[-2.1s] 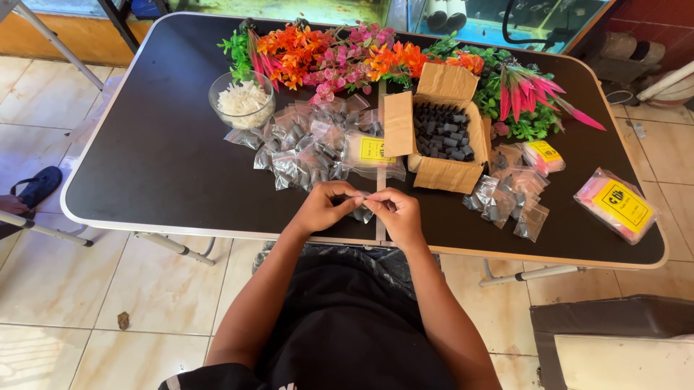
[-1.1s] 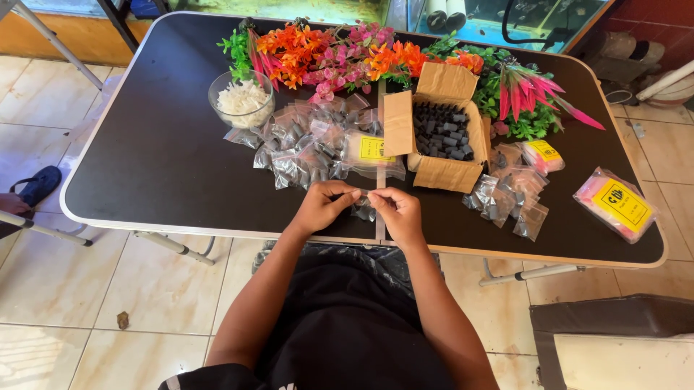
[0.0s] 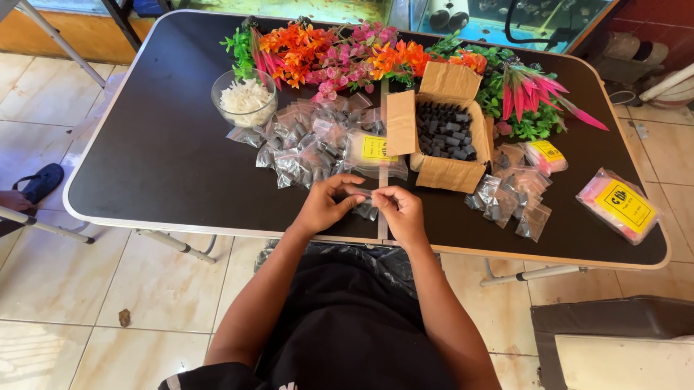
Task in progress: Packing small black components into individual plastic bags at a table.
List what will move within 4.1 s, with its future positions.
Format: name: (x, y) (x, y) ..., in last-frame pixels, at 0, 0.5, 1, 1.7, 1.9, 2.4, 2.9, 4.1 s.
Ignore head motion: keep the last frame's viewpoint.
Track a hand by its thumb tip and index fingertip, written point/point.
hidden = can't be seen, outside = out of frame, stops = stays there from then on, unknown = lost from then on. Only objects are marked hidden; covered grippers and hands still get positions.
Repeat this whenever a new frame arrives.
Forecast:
small clear zip bag with black components: (364, 204) (365, 203) (366, 202) (365, 205) (365, 210) (367, 206) (384, 199) (511, 209)
left hand: (363, 200)/(363, 180) (361, 198)/(361, 178) (360, 198)/(361, 178) (360, 195)/(363, 189) (365, 203)/(367, 190) (365, 197)/(367, 195) (357, 193)/(359, 194) (356, 192)/(357, 193)
right hand: (372, 195)/(372, 191) (369, 195)/(369, 194) (371, 193)/(374, 191) (372, 194)/(373, 193) (370, 197)/(371, 196) (375, 194)/(375, 192) (397, 194)/(395, 192) (536, 205)/(545, 205)

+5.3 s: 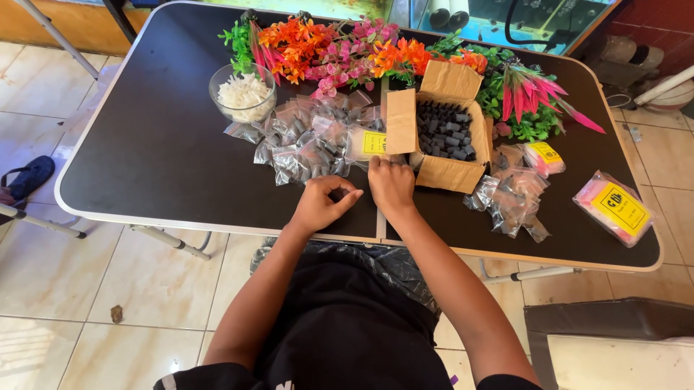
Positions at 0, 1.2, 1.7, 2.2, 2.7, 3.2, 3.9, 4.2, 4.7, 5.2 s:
small clear zip bag: hidden (372, 185) (364, 191) (364, 192) (368, 201) (367, 191) (365, 206) (362, 207) stops
left hand: (359, 193)/(356, 194) (364, 207)/(357, 161) (359, 197)/(344, 151) (366, 198)/(356, 184) (367, 208)/(364, 210) (360, 196)/(356, 199) (378, 225)/(377, 188) (373, 221)/(372, 192) stops
right hand: (380, 165)/(377, 164) (383, 181)/(377, 197) (369, 192)/(366, 194) (369, 192)/(368, 198) (362, 194)/(371, 207) (362, 196)/(363, 201) (367, 201)/(364, 199) (365, 199)/(363, 197) (366, 205)/(380, 202) (364, 209)/(366, 202)

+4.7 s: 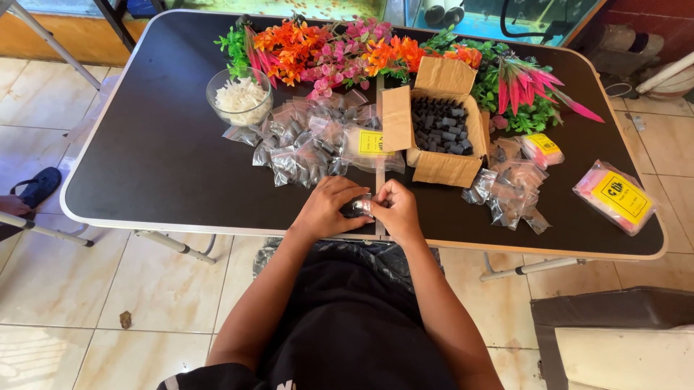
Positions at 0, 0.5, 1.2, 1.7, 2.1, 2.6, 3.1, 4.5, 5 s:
small black cylindrical component: hidden hidden (423, 135) (427, 134) (392, 184) (372, 197) (360, 201) hidden hidden
right hand: (365, 203)/(379, 200) (363, 208)/(365, 201) (423, 143)/(425, 134) (423, 140)/(430, 130) (393, 186)/(397, 172) (379, 195)/(378, 189) (371, 201)/(372, 192) (367, 200)/(368, 195) (364, 204)/(369, 184)

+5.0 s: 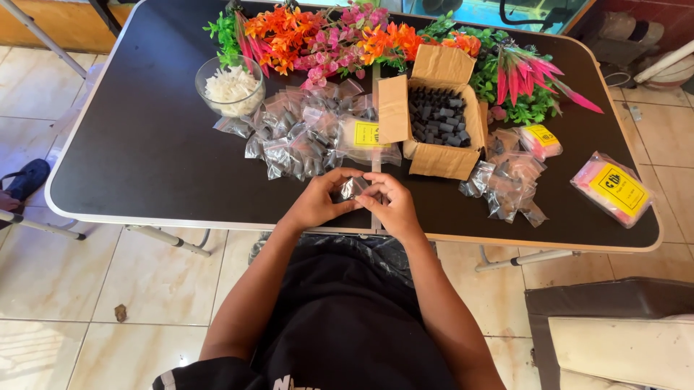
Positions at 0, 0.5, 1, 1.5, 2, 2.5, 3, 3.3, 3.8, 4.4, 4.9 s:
left hand: (356, 209)/(361, 174) (359, 193)/(361, 187) (357, 190)/(357, 188) (353, 185)/(354, 184) (357, 191)/(358, 188) (355, 188)/(356, 187) (357, 190)/(359, 188) (358, 193)/(360, 187) (358, 192)/(356, 189) (354, 187)/(355, 185) (362, 196)/(359, 180)
right hand: (359, 196)/(364, 176) (360, 194)/(362, 187) (359, 193)/(360, 190) (367, 187)/(366, 186) (360, 193)/(361, 191) (364, 190)/(364, 184) (364, 189)/(362, 187) (369, 186)/(367, 185) (356, 200)/(360, 187) stops

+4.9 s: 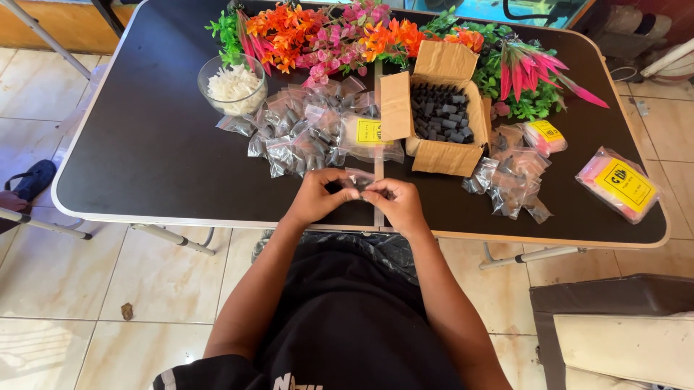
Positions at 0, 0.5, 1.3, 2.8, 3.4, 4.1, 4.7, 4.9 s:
small clear zip bag: (360, 183) (364, 178) (363, 188) (508, 186) hidden hidden hidden hidden
left hand: (365, 194)/(362, 177) (359, 195)/(357, 174) (358, 184)/(359, 183) (352, 179)/(354, 179) stops
right hand: (362, 194)/(365, 187) (370, 186)/(371, 182) (366, 185)/(366, 184) (463, 177)/(463, 179) (363, 173)/(364, 165) (378, 158)/(374, 161) (373, 153)/(377, 163) (370, 154)/(375, 165)

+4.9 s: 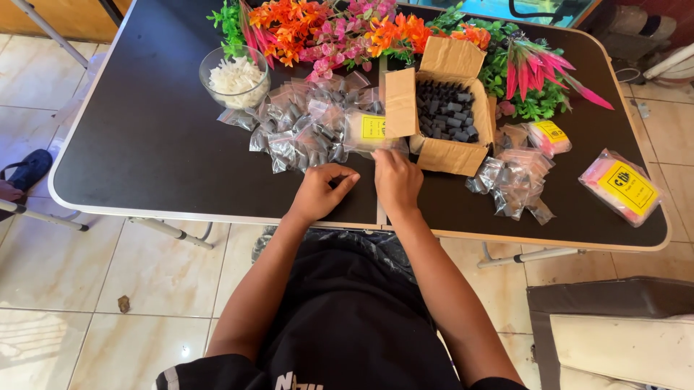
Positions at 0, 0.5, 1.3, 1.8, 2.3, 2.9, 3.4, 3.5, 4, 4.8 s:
small clear zip bag: hidden (361, 163) (363, 175) (361, 178) (361, 172) (362, 175) (362, 179) (364, 184) (358, 188) (355, 191)
left hand: (356, 177)/(358, 176) (356, 177)/(358, 175) (364, 194)/(360, 182) (364, 201)/(366, 195) (358, 185)/(359, 183) (359, 186)/(354, 189) (370, 199)/(366, 174) (373, 207)/(373, 169) (370, 201)/(367, 171) (367, 199)/(365, 171)
right hand: (374, 151)/(379, 162) (365, 168)/(373, 171) (362, 181)/(364, 165) (357, 188)/(362, 173) (363, 188)/(366, 172) (369, 189)/(372, 182) (372, 186)/(373, 179) (372, 187)/(371, 180) (366, 190)/(372, 181) (366, 190)/(357, 186)

